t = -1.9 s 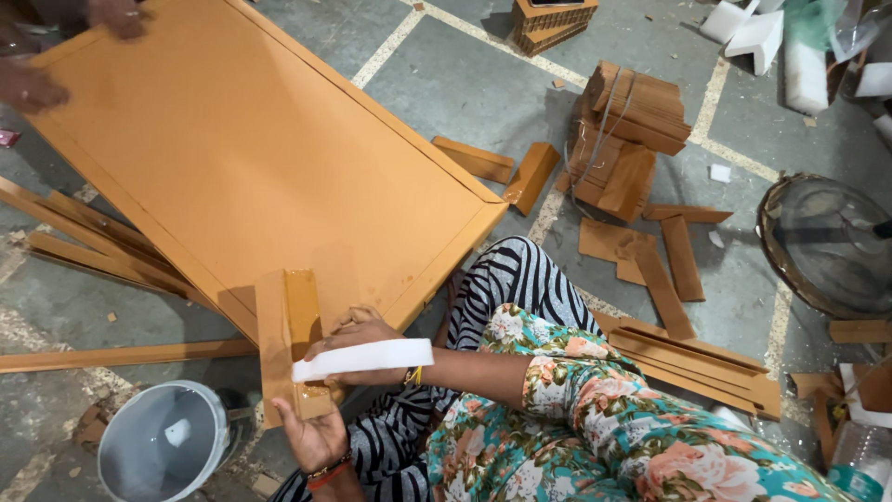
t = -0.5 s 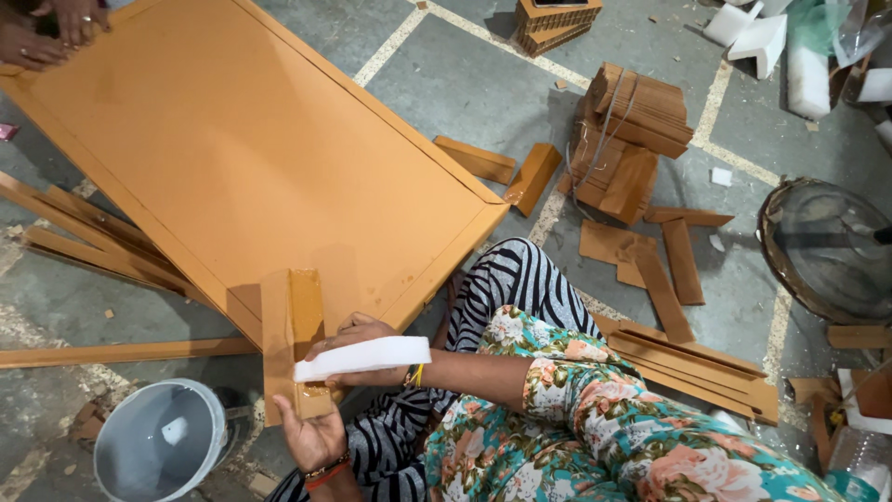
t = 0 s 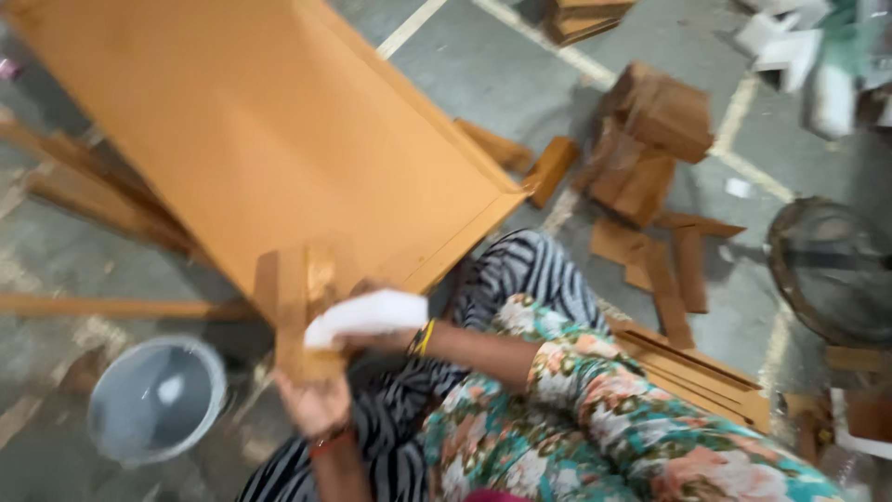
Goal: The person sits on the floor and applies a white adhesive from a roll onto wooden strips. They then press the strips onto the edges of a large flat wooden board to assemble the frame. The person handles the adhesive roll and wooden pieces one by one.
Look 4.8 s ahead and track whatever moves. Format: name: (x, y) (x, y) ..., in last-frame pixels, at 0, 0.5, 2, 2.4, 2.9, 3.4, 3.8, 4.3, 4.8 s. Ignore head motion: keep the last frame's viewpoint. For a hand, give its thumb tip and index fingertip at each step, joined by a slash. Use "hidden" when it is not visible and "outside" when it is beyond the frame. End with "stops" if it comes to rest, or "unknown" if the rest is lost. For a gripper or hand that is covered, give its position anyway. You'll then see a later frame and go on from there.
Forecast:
white foam strip: (367, 315) (383, 292) (405, 315) (376, 199) (359, 280) (393, 197) (386, 194) (398, 205) (393, 294)
short brown angle strip: (309, 312) (320, 320) (324, 320) (322, 313) (327, 318) (331, 311) (349, 313) stops
left hand: (273, 374)/(294, 336) (297, 364)/(315, 330) (287, 375)/(314, 341) (297, 373)/(316, 343) (305, 370)/(329, 345) (314, 381)/(335, 341) (344, 362)/(342, 332) (320, 368)/(329, 323) (322, 367)/(349, 331)
right hand: (346, 333)/(334, 310) (352, 346)/(339, 321) (368, 288)/(337, 301) (338, 259)/(332, 230) (328, 351)/(310, 325) (351, 239)/(349, 210) (334, 237)/(338, 210) (363, 252)/(359, 224) (353, 352)/(338, 330)

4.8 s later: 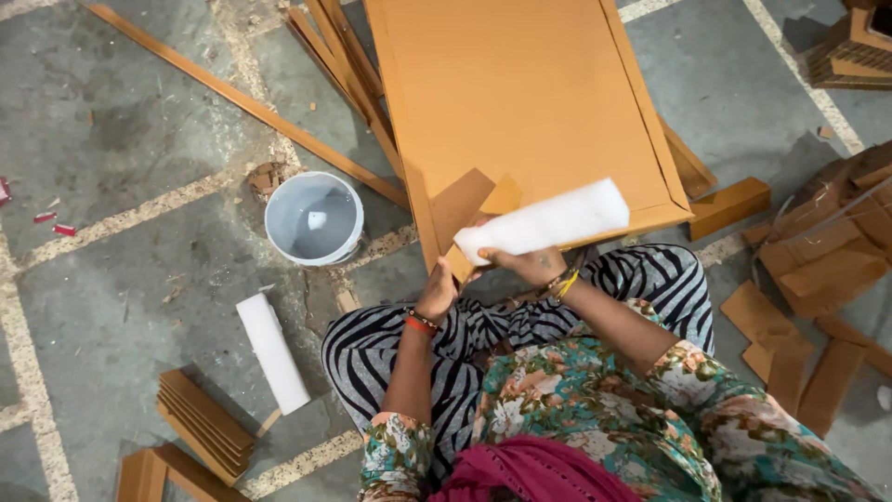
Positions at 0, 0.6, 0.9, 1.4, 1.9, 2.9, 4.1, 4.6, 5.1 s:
white foam strip: (544, 223) (524, 252) (535, 259) (558, 148) (390, 244) (406, 236) (403, 243) (420, 236) (440, 227)
short brown angle strip: (484, 223) (482, 228) (481, 224) (411, 213) (230, 224) (253, 215) (275, 209) (417, 173) (834, 227)
left hand: (439, 256)/(469, 241) (414, 253)/(465, 243) (427, 249)/(459, 232) (376, 241)/(395, 231) (261, 297)/(254, 266) (267, 289)/(265, 261) (287, 269)/(290, 235) (381, 232)/(392, 200) (722, 271)/(714, 232)
right hand: (483, 254)/(478, 230) (485, 282)/(468, 270) (509, 282)/(495, 274) (513, 157)/(495, 143) (380, 230)/(359, 226) (401, 223)/(378, 224) (431, 224)/(415, 212) (632, 270)/(622, 223) (869, 297)/(796, 229)

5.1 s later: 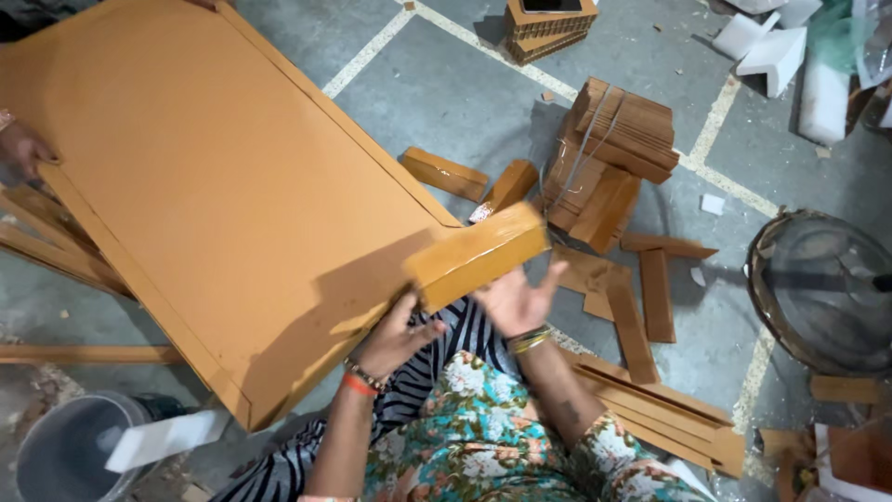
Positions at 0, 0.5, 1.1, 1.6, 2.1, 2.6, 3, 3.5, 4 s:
short brown angle strip: (475, 257) (590, 286) (585, 294) stops
large flat brown board: (223, 188) (233, 189) (242, 206) (233, 213) (235, 191) (220, 198) (225, 200) (225, 203) (215, 194)
left hand: (439, 328)/(428, 285) (347, 356)/(302, 328) (300, 407)/(278, 394) (323, 386)/(293, 375) (267, 392)/(261, 389) (250, 401)/(261, 392) (253, 405)/(272, 401) (251, 408)/(271, 403) (249, 411)/(263, 405)
right hand: (568, 267)/(496, 238) (648, 278)/(606, 277) (510, 232)/(484, 247) (441, 211)/(424, 224) (440, 213)/(442, 239) (448, 220)/(449, 234) (448, 225)/(460, 241) stops

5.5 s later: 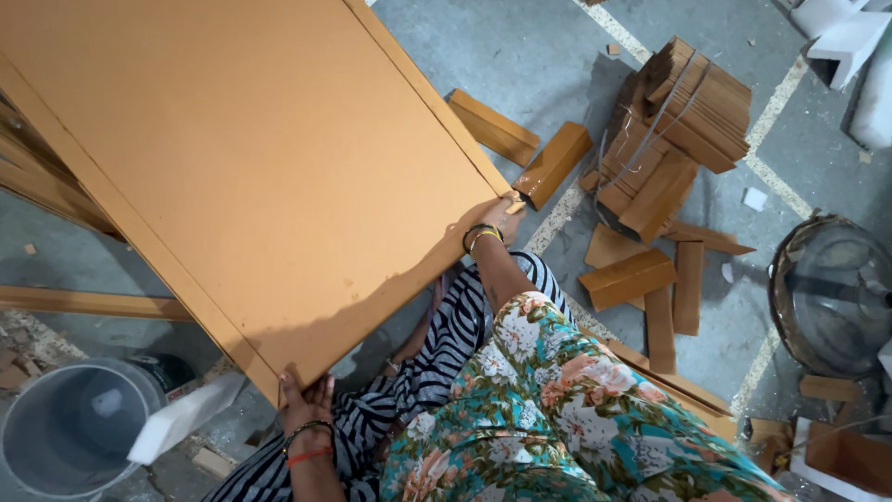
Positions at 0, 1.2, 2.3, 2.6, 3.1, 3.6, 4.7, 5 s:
large flat brown board: (244, 139) (239, 141) (258, 156) (258, 152) (256, 145) (245, 126) (245, 109) (250, 126)

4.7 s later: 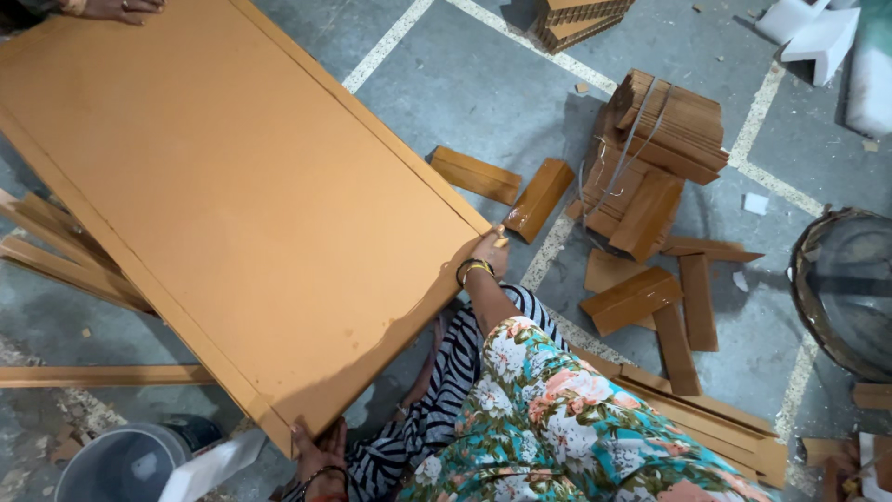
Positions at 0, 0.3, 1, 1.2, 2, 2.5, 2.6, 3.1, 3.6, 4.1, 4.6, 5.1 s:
large flat brown board: (237, 188) (243, 202) (262, 247) (258, 241) (243, 207) (237, 213) (239, 209) stops
left hand: (288, 425)/(304, 419) (290, 426)/(299, 419) (290, 435)/(296, 432) (292, 430)/(291, 427) (294, 429)/(295, 423) (281, 425)/(284, 423) (280, 423)/(285, 422) (281, 424)/(290, 425) stops
right hand: (499, 225)/(497, 243) (498, 225)/(492, 246) (485, 237)/(483, 246) (481, 236)/(477, 244) (486, 234)/(483, 240) (481, 235)/(486, 260) stops

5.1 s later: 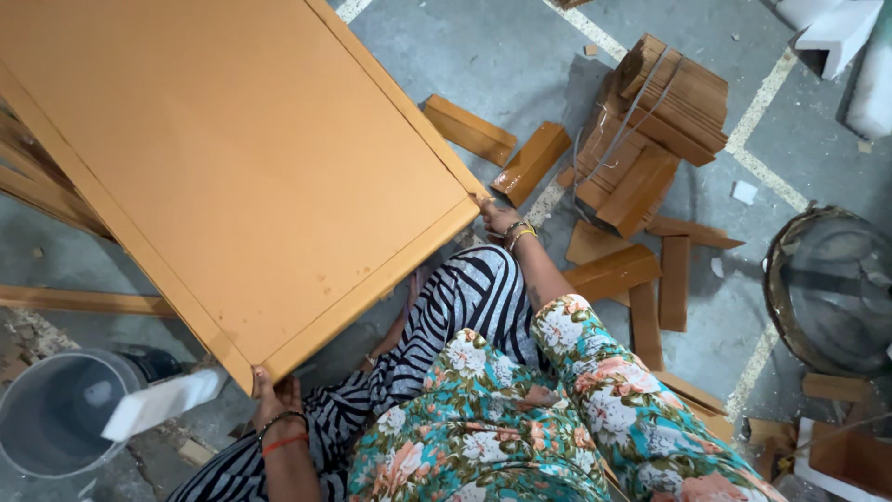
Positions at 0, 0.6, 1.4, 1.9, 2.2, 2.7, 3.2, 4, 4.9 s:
large flat brown board: (227, 139) (274, 198) (291, 217) (293, 216) (304, 220) (303, 232) (307, 214) (289, 194) (280, 184)
left hand: (258, 371)/(266, 372) (256, 384)/(254, 377) (255, 398)/(267, 394) (320, 322)/(332, 330) (341, 308)/(348, 306) (341, 311)/(349, 313) (270, 376)/(287, 367) (269, 382)/(289, 374) (269, 375)/(287, 371)
right hand: (482, 197)/(484, 219) (477, 197)/(476, 219) (489, 200)/(471, 216) (426, 213)/(427, 237) (431, 217)/(441, 244) (428, 215)/(434, 244) (489, 187)/(448, 176) (490, 201)/(464, 195) (483, 203)/(464, 212)

